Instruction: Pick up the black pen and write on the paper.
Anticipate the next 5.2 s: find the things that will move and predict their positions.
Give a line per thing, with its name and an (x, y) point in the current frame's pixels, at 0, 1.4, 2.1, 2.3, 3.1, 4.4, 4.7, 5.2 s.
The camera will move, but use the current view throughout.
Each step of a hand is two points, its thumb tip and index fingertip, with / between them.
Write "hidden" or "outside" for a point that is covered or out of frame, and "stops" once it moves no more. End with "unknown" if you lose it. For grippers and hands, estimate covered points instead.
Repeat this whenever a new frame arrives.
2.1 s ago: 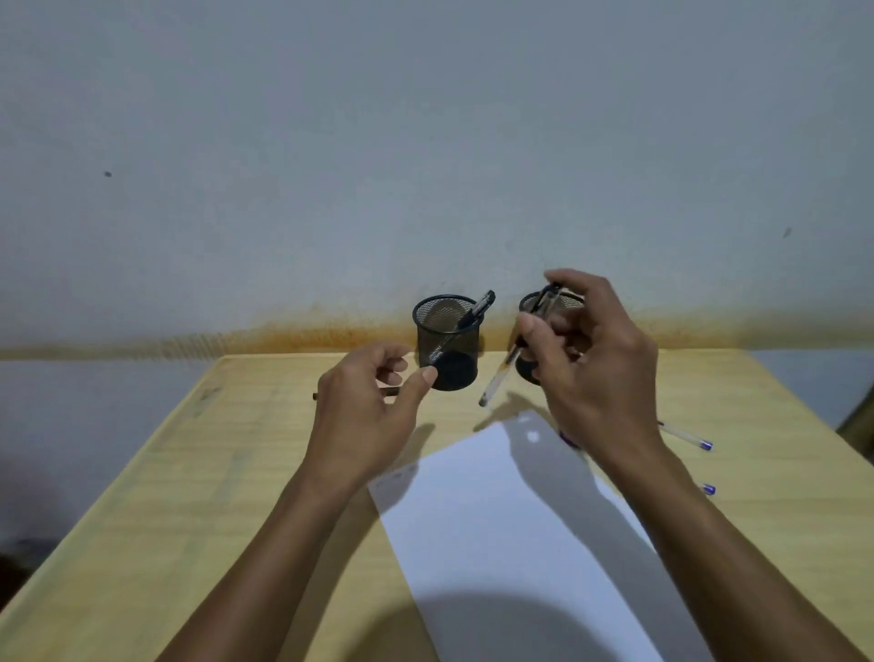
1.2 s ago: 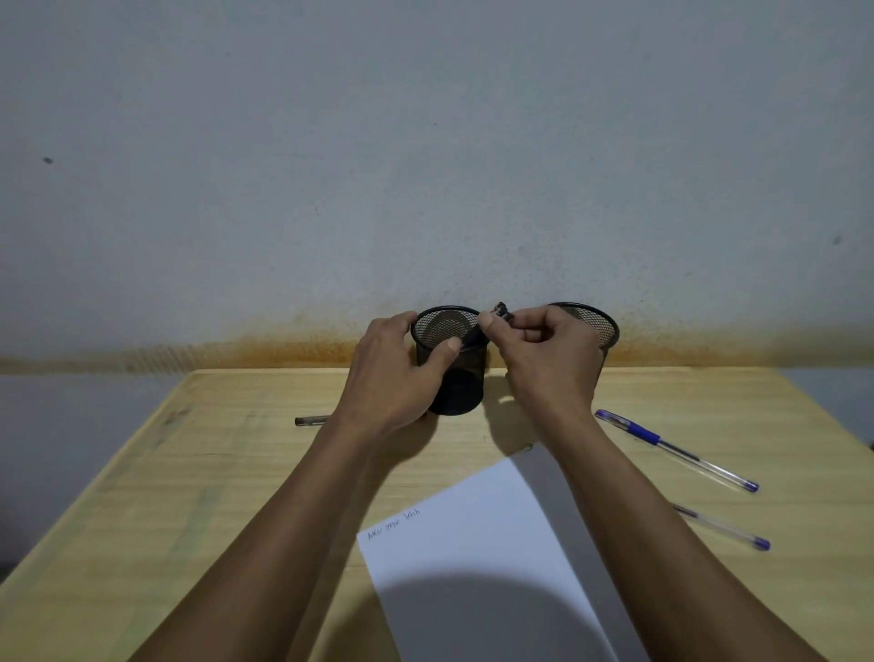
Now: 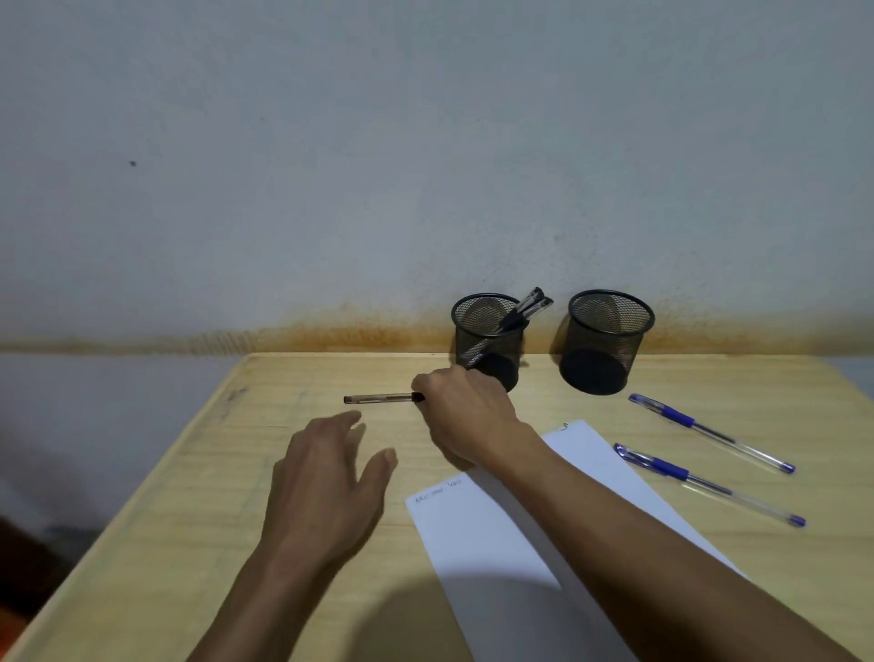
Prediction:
black pen: (399, 397) hidden (740, 570) (678, 515) (511, 484) (512, 485) (509, 488) (544, 474)
black pen cap: hidden (373, 526) (432, 444) stops
left hand: (389, 450)/(358, 411) (370, 537)/(389, 558) (417, 434)/(426, 453) (442, 476)/(431, 454) (462, 507)/(440, 482) (464, 508)/(443, 480) (462, 505)/(443, 479) (414, 448)/(406, 439)
right hand: (435, 394)/(426, 394) (760, 344)/(757, 370) (594, 448)/(582, 460) (576, 426)/(569, 432) (484, 472)/(496, 467) (488, 477)/(506, 471) (489, 474)/(506, 470) (500, 454)/(512, 450)

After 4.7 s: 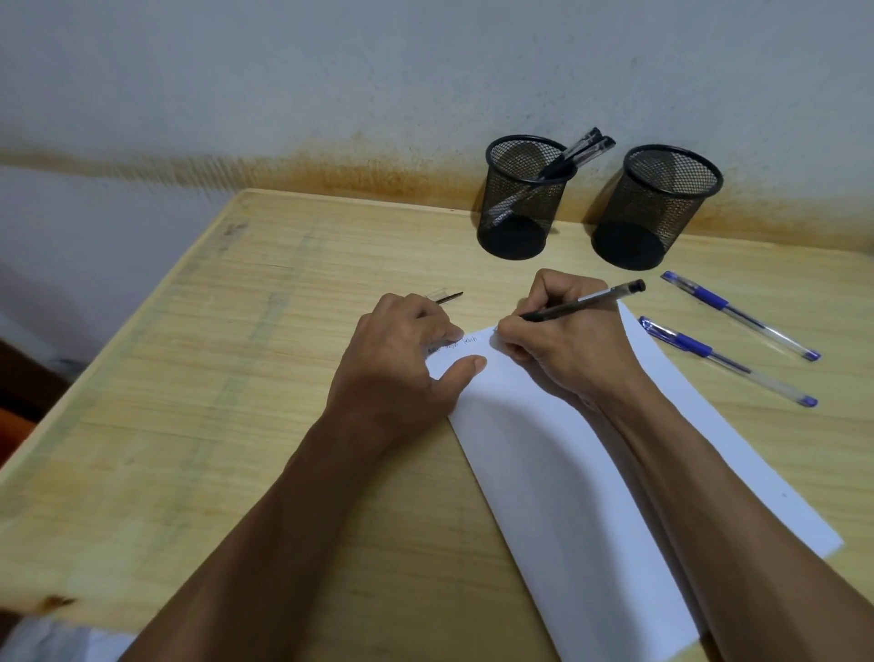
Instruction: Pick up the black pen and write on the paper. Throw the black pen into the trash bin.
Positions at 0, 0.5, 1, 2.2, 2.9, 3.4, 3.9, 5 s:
black pen: (572, 306) (596, 300) (575, 292) (625, 265) (769, 306) outside outside hidden
black pen cap: (445, 299) (445, 299) (442, 303) (499, 300) (667, 291) hidden outside hidden
left hand: (476, 356)/(456, 332) (431, 295)/(422, 287) (427, 299)/(431, 303) (491, 306)/(515, 303) (674, 291)/(678, 283) outside outside outside
right hand: (505, 332)/(525, 329) (521, 313)/(534, 309) (519, 291)/(527, 284) (576, 256)/(571, 259) (762, 332)/(787, 283) unknown

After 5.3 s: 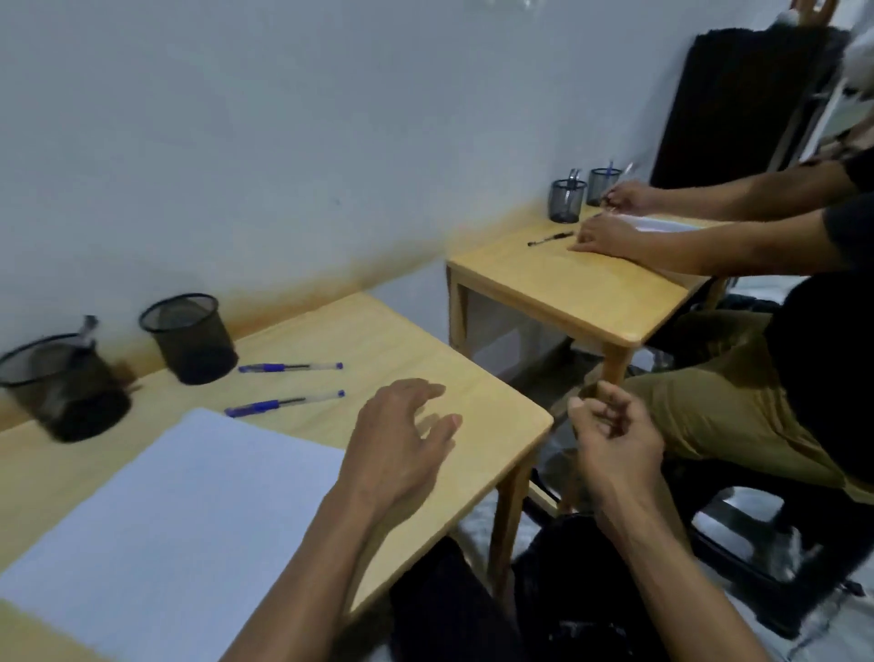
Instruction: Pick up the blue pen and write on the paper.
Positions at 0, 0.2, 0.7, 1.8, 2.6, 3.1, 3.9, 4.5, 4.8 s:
blue pen: (285, 403) (285, 403) (289, 399) (161, 467) (227, 336) (187, 400) (154, 429) (167, 442) (165, 442)
blue pen cap: (239, 411) (239, 411) (231, 410) (79, 543) outside (23, 498) (16, 498) stops
left hand: (458, 417)/(443, 392) (339, 414)/(329, 383) (103, 539)/(66, 530) (73, 543)/(92, 527) outside outside/(11, 527) (33, 562)/(34, 544) (37, 553)/(37, 546) (35, 552)/(37, 543)
right hand: (578, 397)/(598, 384) (435, 351)/(437, 336) (269, 398)/(280, 412) (117, 483)/(117, 485) (188, 332)/(193, 345) (132, 429)/(128, 425) (72, 490)/(70, 479) (85, 506)/(96, 498) (83, 505)/(101, 495)

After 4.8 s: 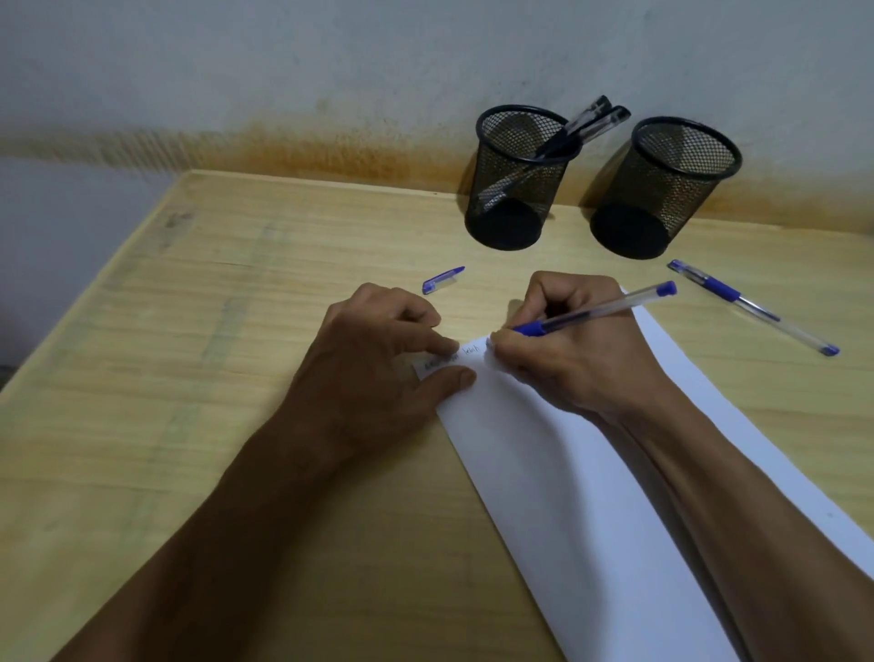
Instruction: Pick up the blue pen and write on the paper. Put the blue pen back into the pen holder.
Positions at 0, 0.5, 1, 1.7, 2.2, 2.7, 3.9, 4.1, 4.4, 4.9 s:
blue pen: (584, 314) (588, 312) (591, 312) (635, 298) (627, 295) (632, 271) (716, 372) (725, 377) (632, 341) (671, 353)
blue pen cap: (442, 280) (442, 280) (442, 280) (442, 280) (442, 280) (470, 261) (608, 421) (619, 417) (556, 388) (691, 230)
left hand: (472, 371)/(456, 348) (471, 372)/(454, 346) (471, 372)/(454, 347) (470, 372)/(452, 346) (440, 293)/(420, 263) (454, 266)/(452, 283) (571, 419)/(613, 398) (587, 412)/(618, 393) (534, 392)/(555, 374) (733, 384)/(696, 358)
right hand: (502, 337)/(517, 337) (503, 337)/(521, 336) (501, 338)/(525, 336) (528, 315)/(559, 310) (544, 286)/(571, 280) (564, 284)/(590, 269) (693, 409)/(682, 411) (693, 401)/(686, 411) (772, 412)/(808, 421) (695, 370)/(698, 344)

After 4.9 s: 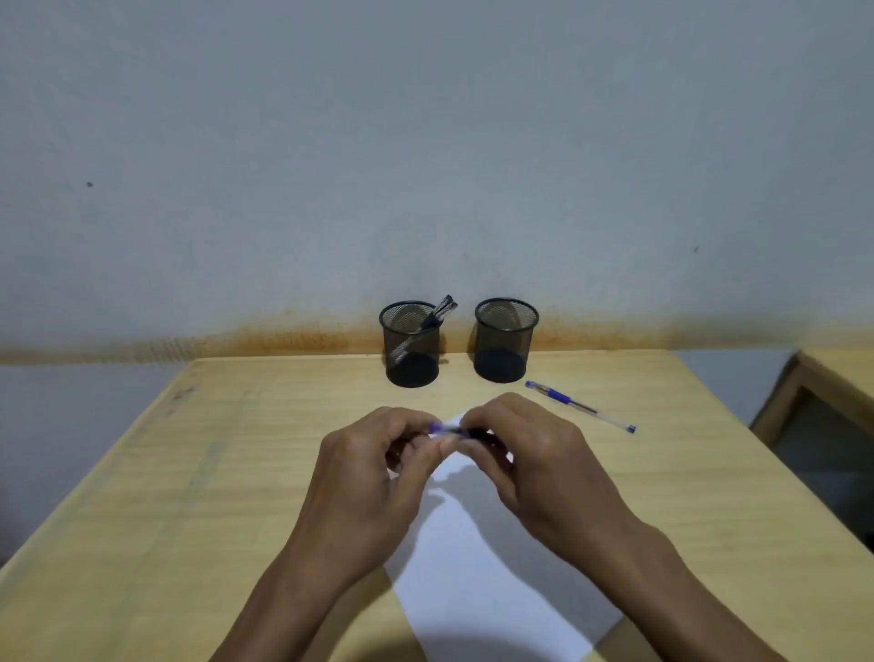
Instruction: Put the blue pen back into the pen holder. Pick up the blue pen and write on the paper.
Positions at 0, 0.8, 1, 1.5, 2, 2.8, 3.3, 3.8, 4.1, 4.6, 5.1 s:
blue pen: (467, 433) (526, 316) (522, 322) (515, 328) stops
blue pen cap: (470, 365) (552, 282) (543, 293) (539, 303) stops
blue pen: (580, 407) (580, 407) (580, 407) (550, 390) (560, 391) (538, 384) (543, 402) (564, 413) (515, 410) (466, 412) (463, 418)
blue pen cap: (537, 386) (537, 386) (537, 386) (534, 387) (521, 377) (416, 450) (365, 415) stops
left hand: (452, 435)/(445, 427) (520, 321)/(476, 299) (520, 320)/(477, 300) (521, 320)/(475, 301) (525, 385)/(522, 347) (393, 464)/(409, 471) (345, 417)/(352, 431) (376, 424)/(371, 423) (395, 477)/(383, 462) (393, 479)/(389, 455) (392, 480)/(386, 463)
right hand: (464, 437)/(464, 423) (547, 282)/(545, 294) (536, 295)/(536, 306) (546, 378)/(556, 380) (541, 378)/(547, 392) (509, 374)/(504, 397) (515, 392)/(509, 410) (540, 400)/(531, 416) (460, 426)/(471, 418) (417, 439)/(426, 430) (414, 451)/(428, 443)

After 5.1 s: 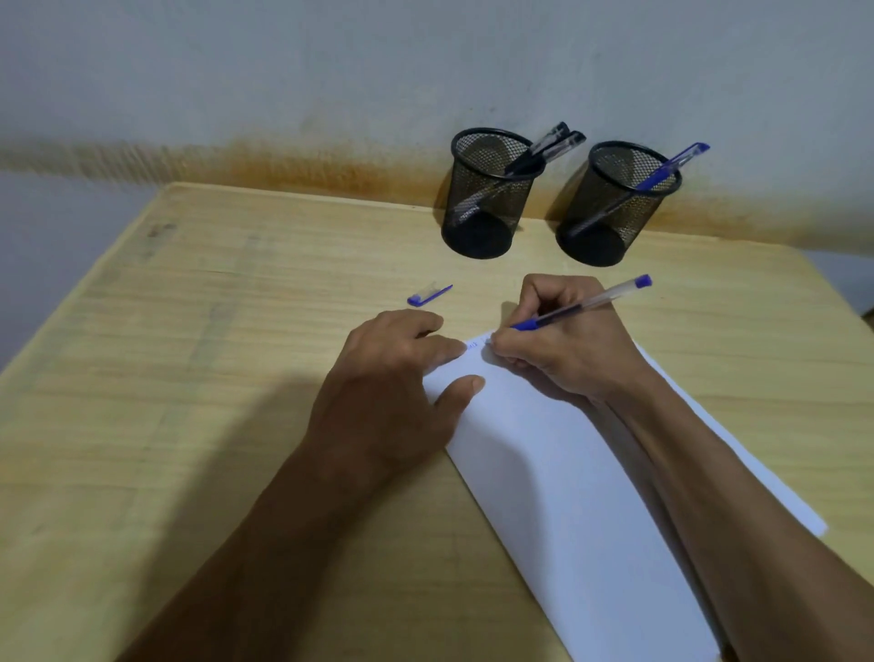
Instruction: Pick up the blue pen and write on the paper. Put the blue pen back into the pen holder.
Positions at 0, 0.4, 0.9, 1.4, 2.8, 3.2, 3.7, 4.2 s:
blue pen: (571, 310) (573, 308) (575, 310) (580, 305) (664, 288) (614, 284) (591, 290) (567, 252)
blue pen cap: (429, 295) (429, 295) (429, 295) (429, 295) (455, 296) (488, 296) (487, 307) (474, 285)
left hand: (471, 381)/(453, 355) (473, 382)/(453, 355) (473, 382)/(454, 354) (472, 380)/(454, 350) (447, 292)/(452, 307) (480, 299)/(490, 290) (493, 307)/(505, 296) (478, 289)/(495, 272)
right hand: (491, 344)/(517, 338) (492, 339)/(516, 335) (496, 336)/(521, 337) (499, 334)/(525, 335) (585, 272)/(615, 264) (551, 276)/(562, 278) (533, 291)/(537, 293) (609, 248)/(644, 226)

